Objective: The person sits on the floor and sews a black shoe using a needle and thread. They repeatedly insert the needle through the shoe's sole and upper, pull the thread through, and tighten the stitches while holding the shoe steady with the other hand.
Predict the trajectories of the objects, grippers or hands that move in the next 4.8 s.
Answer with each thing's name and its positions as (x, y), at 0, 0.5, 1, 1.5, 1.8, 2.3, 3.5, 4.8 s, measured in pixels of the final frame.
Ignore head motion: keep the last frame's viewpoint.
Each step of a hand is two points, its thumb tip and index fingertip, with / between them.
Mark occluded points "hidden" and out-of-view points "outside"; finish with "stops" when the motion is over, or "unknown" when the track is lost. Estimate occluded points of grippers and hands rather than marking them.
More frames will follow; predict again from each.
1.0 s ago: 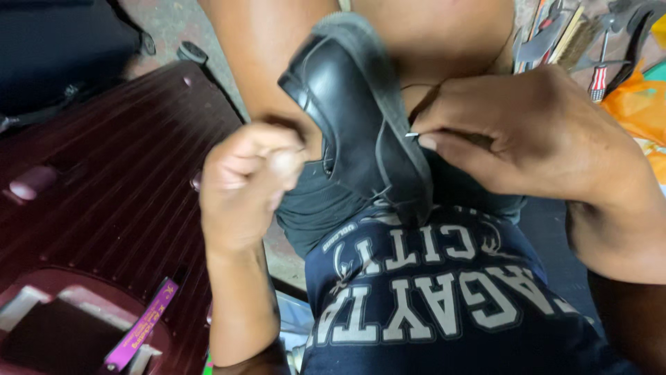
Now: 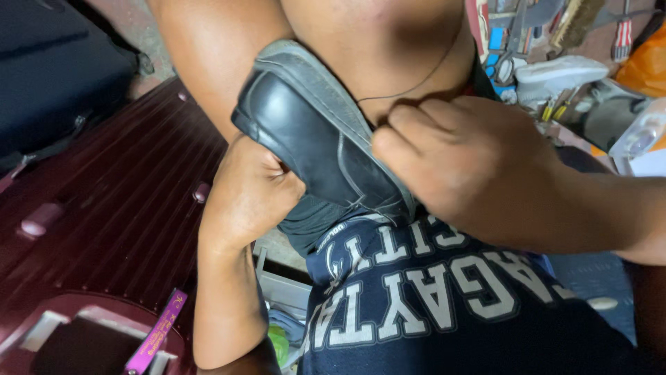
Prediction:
black leather shoe: (317, 130) (323, 126) (308, 118) (327, 114) (319, 117) (321, 118) (300, 115) (321, 123)
stitching awl needle: (392, 134) (396, 132) (419, 144) (405, 86) hidden hidden hidden (416, 152)
black thread: (416, 86) (421, 83) (421, 80) (383, 92) (430, 76) hidden (424, 97) (447, 63)
left hand: (292, 167)/(319, 150) (303, 157)/(294, 171) (409, 158)/(392, 141) (354, 166)/(348, 136) (332, 178)/(327, 145) (330, 174)/(335, 152) (410, 193)/(373, 69) (260, 158)/(236, 193)
right hand: (409, 153)/(397, 146) (429, 146)/(491, 127) (432, 150)/(501, 132) (429, 100)/(442, 73) (546, 42)/(565, 22) (580, 20)/(578, 21) (597, 47)/(605, 16) (368, 188)/(375, 117)

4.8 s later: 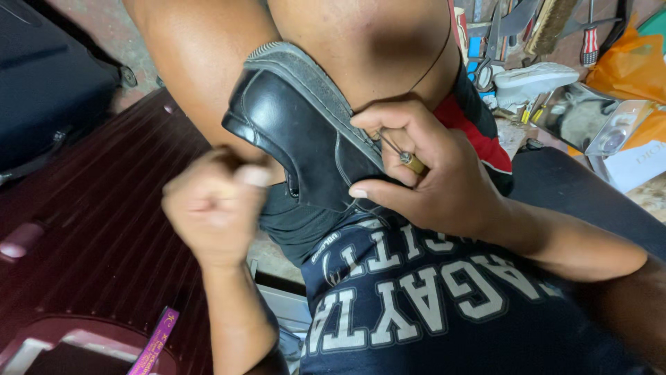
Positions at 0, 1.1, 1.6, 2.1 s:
stitching awl needle: (404, 156) (393, 151) (460, 123) (431, 123)
black thread: (429, 71) (441, 63) (448, 112) (439, 41)
left hand: (250, 167)/(226, 203) (285, 153)/(270, 183) (284, 170)/(279, 163) (284, 179)/(259, 203)
right hand: (358, 192)/(363, 123) (385, 195)/(378, 131) (462, 128)/(476, 128) (402, 144)/(417, 154)

